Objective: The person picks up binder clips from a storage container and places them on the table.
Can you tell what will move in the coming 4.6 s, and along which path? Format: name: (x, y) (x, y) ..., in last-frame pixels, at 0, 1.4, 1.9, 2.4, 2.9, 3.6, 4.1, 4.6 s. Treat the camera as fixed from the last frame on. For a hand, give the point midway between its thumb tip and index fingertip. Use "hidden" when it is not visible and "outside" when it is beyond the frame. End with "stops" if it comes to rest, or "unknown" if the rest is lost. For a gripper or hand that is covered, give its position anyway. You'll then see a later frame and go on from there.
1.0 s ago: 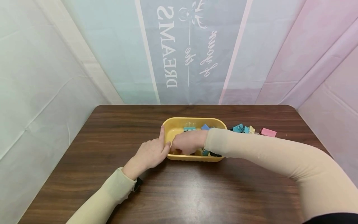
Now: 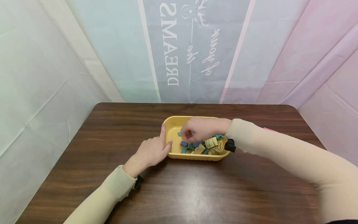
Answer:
small yellow binder clip: (188, 134) (250, 132) (251, 135) (252, 134) (252, 134) hidden hidden hidden
right hand: (190, 143) (251, 130) (250, 132) (244, 126) (218, 124) (185, 133) (182, 137) (182, 137)

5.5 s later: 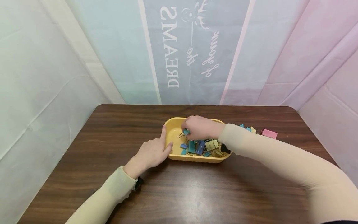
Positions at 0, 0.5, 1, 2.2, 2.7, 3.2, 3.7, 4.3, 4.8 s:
small teal binder clip: (186, 133) (212, 124) (248, 132) (251, 143) stops
medium teal binder clip: (191, 130) (191, 130) (191, 130) (191, 130) (191, 130) (190, 132) (188, 136) (188, 130) (223, 121)
right hand: (188, 137) (214, 127) (249, 134) (237, 128) (203, 123) (190, 133) (189, 140) (187, 137) (221, 125)

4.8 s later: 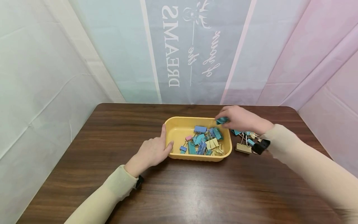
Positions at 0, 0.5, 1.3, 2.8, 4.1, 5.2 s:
medium teal binder clip: (223, 120) (255, 126) (259, 130) stops
small blue binder clip: (183, 149) (183, 149) (183, 149) (183, 149) (214, 125) (244, 138)
right hand: (221, 125) (254, 129) (253, 124) (185, 153) (216, 131) (248, 136)

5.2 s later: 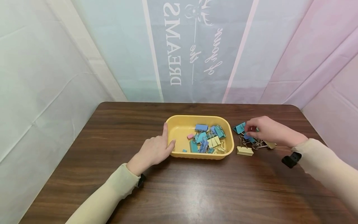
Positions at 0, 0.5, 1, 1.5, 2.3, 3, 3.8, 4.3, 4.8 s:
small teal binder clip: (185, 151) (185, 151) (185, 151) (184, 150) (187, 148) (218, 133) (256, 130) (256, 128) (258, 141)
right hand: (250, 135) (225, 128) (195, 142) (189, 153) (192, 151) (223, 135) (260, 134) (261, 130) (234, 124)

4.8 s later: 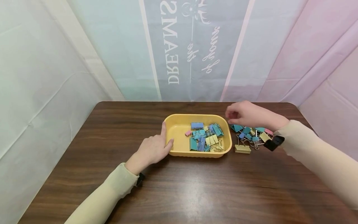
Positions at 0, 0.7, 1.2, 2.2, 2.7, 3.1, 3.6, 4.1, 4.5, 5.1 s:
small pink binder clip: (188, 133) (188, 133) (186, 133) (211, 122) (249, 128) (254, 130) (253, 134) stops
right hand: (232, 122) (191, 133) (188, 137) (211, 128) (248, 134) (254, 135) (249, 128) (219, 133) (196, 147) (193, 151)

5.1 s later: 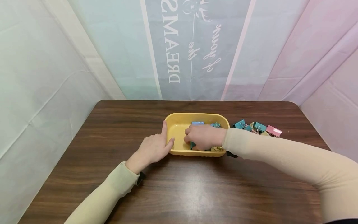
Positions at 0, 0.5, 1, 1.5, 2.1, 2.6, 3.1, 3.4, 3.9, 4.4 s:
large teal binder clip: (193, 144) (192, 143) (192, 143) (193, 134) (228, 115) (253, 124) (251, 139) stops
right hand: (194, 149) (195, 146) (194, 148) (195, 138) (229, 118) (252, 126) (252, 131) (249, 127) (230, 133) (228, 133)

